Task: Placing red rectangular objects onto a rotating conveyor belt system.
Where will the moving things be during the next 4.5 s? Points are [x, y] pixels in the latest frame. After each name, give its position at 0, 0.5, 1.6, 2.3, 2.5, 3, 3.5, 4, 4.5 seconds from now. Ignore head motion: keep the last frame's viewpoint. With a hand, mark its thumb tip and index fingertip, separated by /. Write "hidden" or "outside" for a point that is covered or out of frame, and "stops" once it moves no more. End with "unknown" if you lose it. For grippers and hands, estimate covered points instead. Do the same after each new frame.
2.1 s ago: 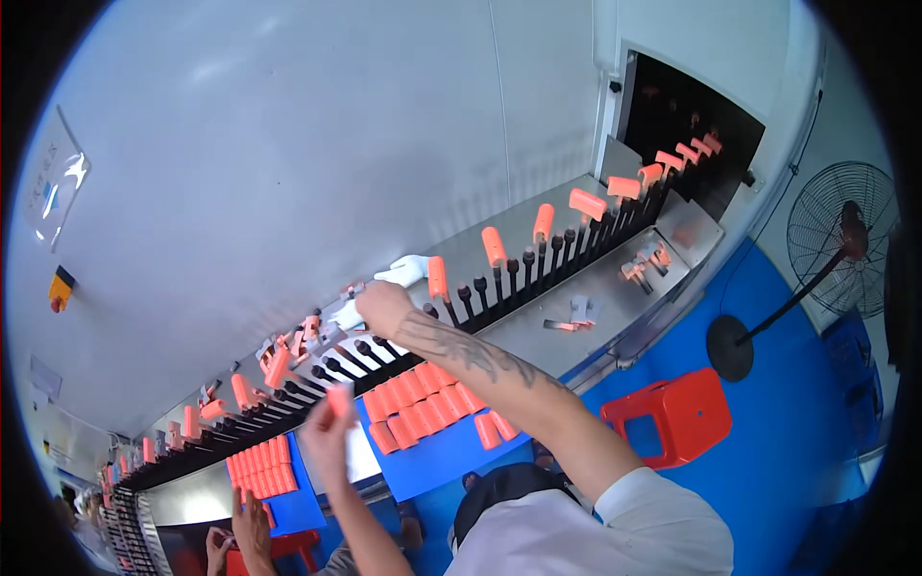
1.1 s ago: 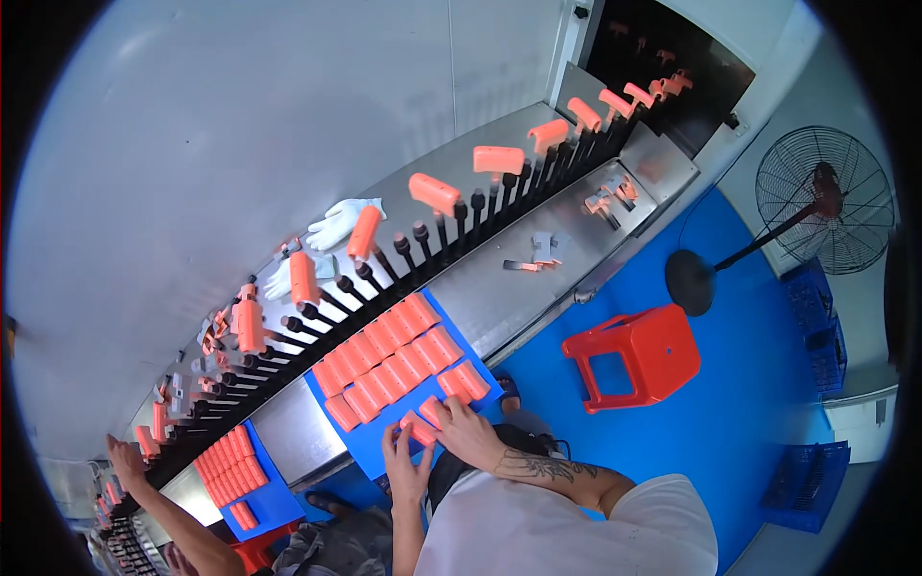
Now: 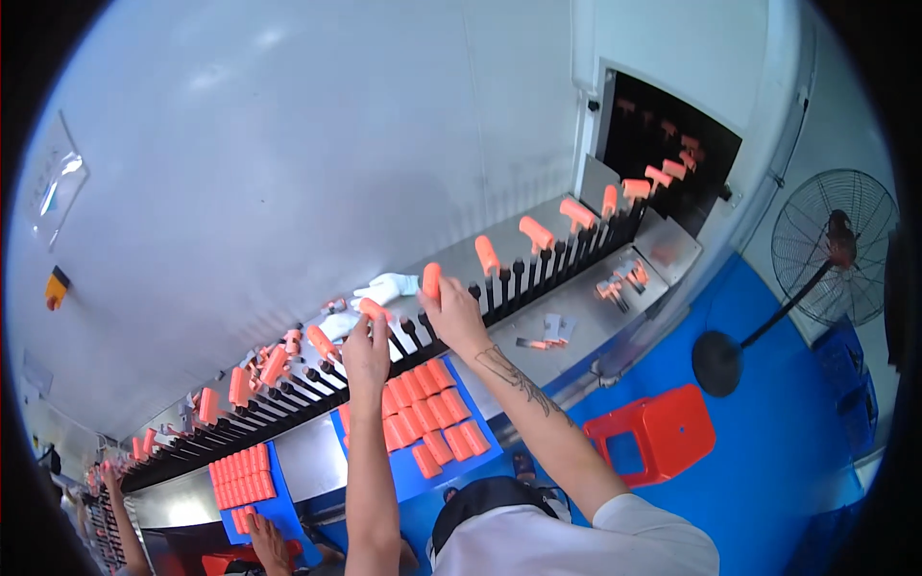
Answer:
blue plastic tray: [418, 435] [418, 435] [418, 435] [418, 435] [418, 435] [418, 435] [418, 435] [418, 435] [707, 248]
red plastic shell: [426, 461] [426, 461] [426, 461] [426, 461] [426, 461] [426, 461] [426, 461] [426, 461] [689, 295]
red plastic shell: [438, 448] [438, 448] [438, 448] [438, 448] [438, 448] [438, 448] [438, 448] [438, 448] [695, 286]
red plastic shell: [372, 310] [326, 332] [541, 378] [659, 315] [659, 315] [659, 315] [659, 315] [659, 315] [721, 269]
red plastic shell: [432, 281] [466, 241] [564, 368] [667, 307] [667, 307] [667, 307] [667, 307] [667, 307] [729, 259]
red plastic shell: hidden hidden hidden [611, 192] [598, 191] [572, 161] [667, 314] [692, 285] [712, 284]
red plastic shell: hidden hidden hidden [642, 178] [638, 176] [634, 141] [677, 286] [705, 266] [715, 278]
left hand: [381, 320]/[373, 319] [339, 347]/[336, 345] [556, 404]/[538, 385] [629, 261]/[615, 236] [600, 202]/[586, 200] [591, 175]/[578, 182] [667, 327]/[667, 307] [688, 294]/[682, 277] [705, 291]/[689, 285]
right hand: [422, 295]/[436, 280] [456, 276]/[456, 262] [578, 389]/[573, 381] [641, 197]/[637, 200] [639, 174]/[635, 177] [636, 155]/[635, 162] [690, 300]/[681, 289] [714, 280]/[708, 271] [734, 238]/[729, 243]

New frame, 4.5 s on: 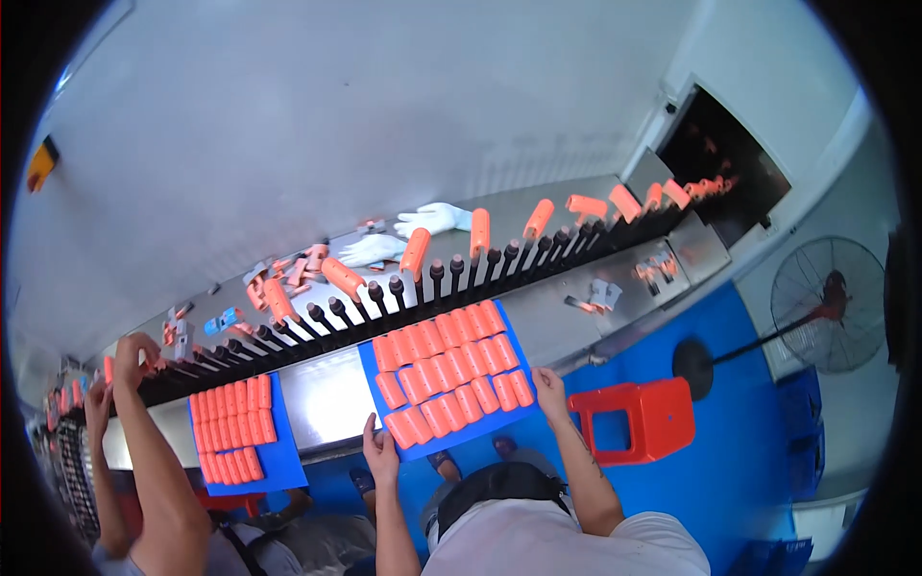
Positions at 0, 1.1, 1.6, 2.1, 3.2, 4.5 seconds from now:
blue plastic tray: [449, 379] outside outside outside hidden [752, 410]
red plastic shell: [468, 403] outside outside outside hidden hidden
red plastic shell: [486, 395] [538, 562] outside outside hidden hidden
red plastic shell: [435, 418] outside outside outside hidden hidden
red plastic shell: [452, 412] outside outside outside hidden hidden
red plastic shell: [401, 431] outside outside outside hidden hidden
red plastic shell: [418, 425] outside outside outside hidden hidden
left hand: [386, 433]/[372, 417] outside outside outside unknown
right hand: [534, 371]/[529, 371] [541, 518]/[531, 520] outside outside unknown

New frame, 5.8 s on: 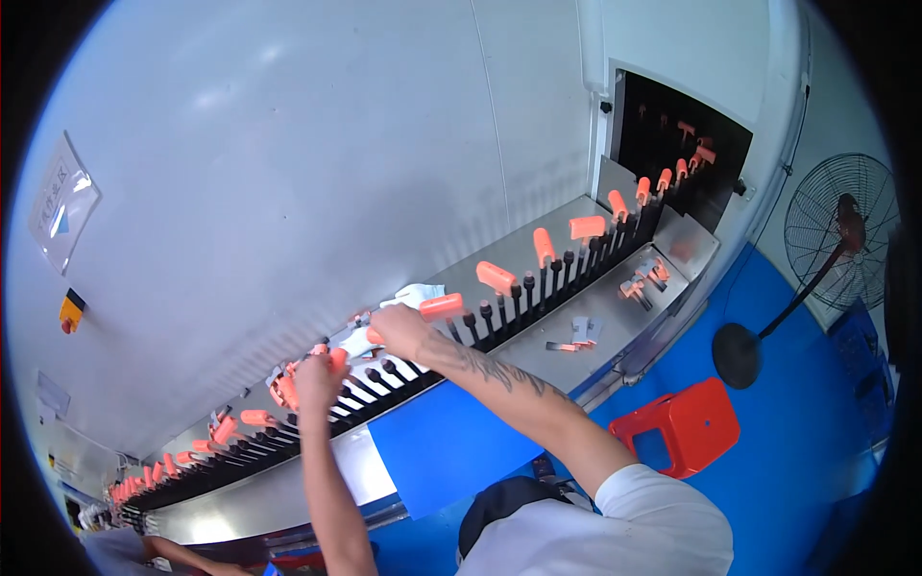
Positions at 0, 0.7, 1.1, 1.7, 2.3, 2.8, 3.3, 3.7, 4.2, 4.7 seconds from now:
red plastic shell: [334, 361] [520, 368] [545, 331] [597, 296] stops
red plastic shell: [376, 334] [540, 357] [558, 322] [604, 292] stops
red plastic shell: hidden hidden hidden [608, 203] [615, 239] [637, 288] [649, 245] [579, 308] stops
red plastic shell: hidden hidden hidden [631, 187] [650, 195] [656, 278] [668, 228] [584, 305] stops
red plastic shell: hidden hidden hidden hidden hidden hidden hidden [687, 151] [673, 152] [664, 150]
left hand: [339, 367]/[326, 368] [520, 385]/[510, 369] [554, 347]/[537, 333] [612, 219]/[602, 220] [625, 243]/[610, 236] [649, 298]/[632, 292] [656, 262]/[644, 253] [690, 170]/[686, 155] [678, 160]/[674, 160] [673, 156]/[665, 161]
right hand: [385, 342]/[383, 332] [546, 373]/[544, 348] [568, 335]/[564, 319] [630, 190]/[630, 190] [652, 203]/[645, 194] [663, 291]/[657, 280] [674, 237]/[671, 227] [697, 141]/[697, 137] [696, 148]/[695, 145] [692, 144]/[689, 144]

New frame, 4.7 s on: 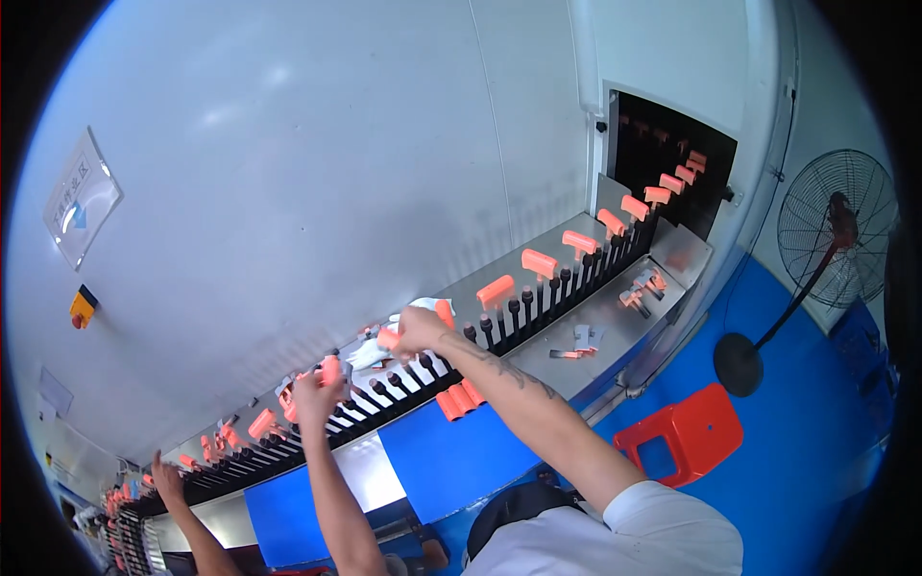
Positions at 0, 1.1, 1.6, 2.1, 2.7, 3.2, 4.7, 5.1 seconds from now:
red plastic shell: [330, 372] [508, 373] [681, 242] stops
red plastic shell: [390, 340] [499, 378] [729, 180] stops
red plastic shell: hidden hidden [562, 252] [547, 250] [663, 301] [678, 272] [667, 300] [667, 300]
red plastic shell: hidden hidden [607, 222] [588, 227] [678, 289] [689, 261] [672, 295] [672, 295]
red plastic shell: hidden hidden hidden hidden hidden hidden [716, 248] [716, 227]
red plastic shell: hidden hidden hidden hidden hidden hidden [662, 329] [659, 296]
left hand: [339, 382]/[331, 387] [515, 387]/[499, 372] [565, 305]/[573, 276] [553, 256]/[542, 265] [663, 316]/[661, 303] [687, 285]/[675, 276] [720, 255]/[712, 249] [722, 237]/[715, 230]
right hand: [402, 343]/[407, 337] [531, 375]/[525, 363] [606, 238]/[608, 222] [592, 227]/[591, 224] [682, 299]/[678, 288] [695, 270]/[691, 264] [731, 255]/[725, 247] [728, 229]/[724, 222]

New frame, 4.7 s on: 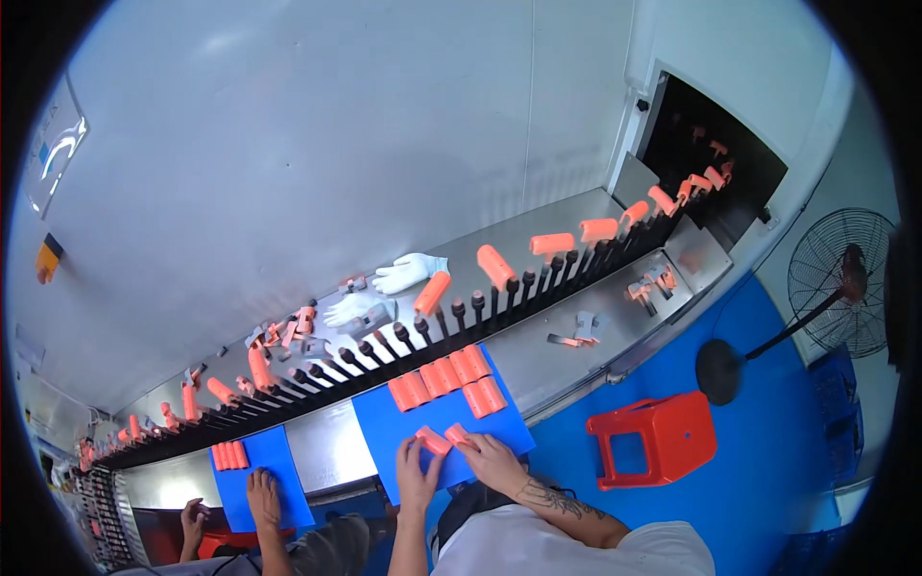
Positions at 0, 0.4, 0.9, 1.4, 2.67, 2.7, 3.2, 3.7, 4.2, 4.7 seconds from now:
red plastic shell: [434, 441] [481, 396] [567, 351] stops
red plastic shell: [461, 438] [478, 396] [538, 378] stops
red plastic shell: hidden hidden [543, 241] [520, 222] [537, 368] [545, 366] [626, 318] stops
red plastic shell: hidden hidden [590, 223] [573, 212] [556, 354] [563, 351] [641, 305] stops
red plastic shell: hidden hidden hidden hidden hidden hidden [511, 251] [452, 261] [487, 402] [547, 329]
red plastic shell: hidden hidden hidden hidden hidden hidden [666, 159] [639, 148] [703, 304] [696, 278]
left hand: [435, 453]/[424, 439] [483, 417]/[474, 402] [525, 270]/[526, 247] [527, 242]/[514, 246] [544, 382]/[525, 367] [547, 382]/[528, 366] [629, 197]/[628, 170] [600, 170]/[583, 171] [634, 314]/[630, 292] [669, 246]/[650, 245]
right hand: [467, 458]/[461, 443] [501, 410]/[500, 394] [588, 239]/[589, 238] [578, 226]/[587, 217] [569, 382]/[559, 362] [577, 380]/[567, 358] [674, 168]/[675, 159] [643, 153]/[645, 156] [715, 310]/[700, 297] [712, 300]/[703, 291]

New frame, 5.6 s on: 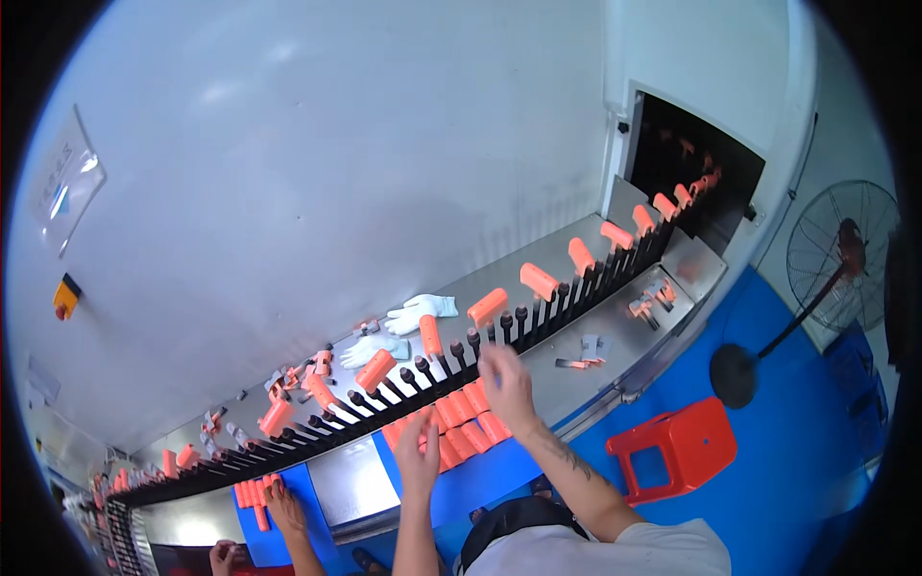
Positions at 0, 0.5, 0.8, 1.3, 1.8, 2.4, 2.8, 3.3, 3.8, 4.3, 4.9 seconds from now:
red plastic shell: [429, 336] [418, 322] [380, 367] [520, 440] [552, 393] [483, 428] stops
red plastic shell: [487, 305] [463, 299] [522, 258] [542, 427] [574, 377] [495, 421] stops
red plastic shell: hidden hidden hidden hidden hidden [656, 200] [644, 192] [683, 208] [741, 267] [766, 238] [777, 213]
red plastic shell: hidden hidden hidden hidden hidden [661, 195] [659, 189] [707, 181] [742, 265] [769, 234] [779, 209]
left hand: [431, 425]/[425, 416] [426, 339]/[410, 342] [399, 374]/[395, 373] [510, 448]/[503, 429] [559, 395]/[531, 386] [653, 226]/[639, 213] [635, 215]/[628, 216] [662, 233]/[649, 232] [739, 281]/[737, 266] [761, 246]/[755, 229] [719, 146]/[716, 145]
right hand: [478, 367]/[482, 355] [470, 314]/[474, 306] [509, 284]/[505, 285] [555, 444]/[545, 434] [590, 394]/[582, 384] [662, 191]/[660, 197] [659, 203]/[659, 190] [712, 190]/[700, 181] [749, 269]/[748, 261] [766, 221]/[761, 216] [731, 143]/[729, 144]

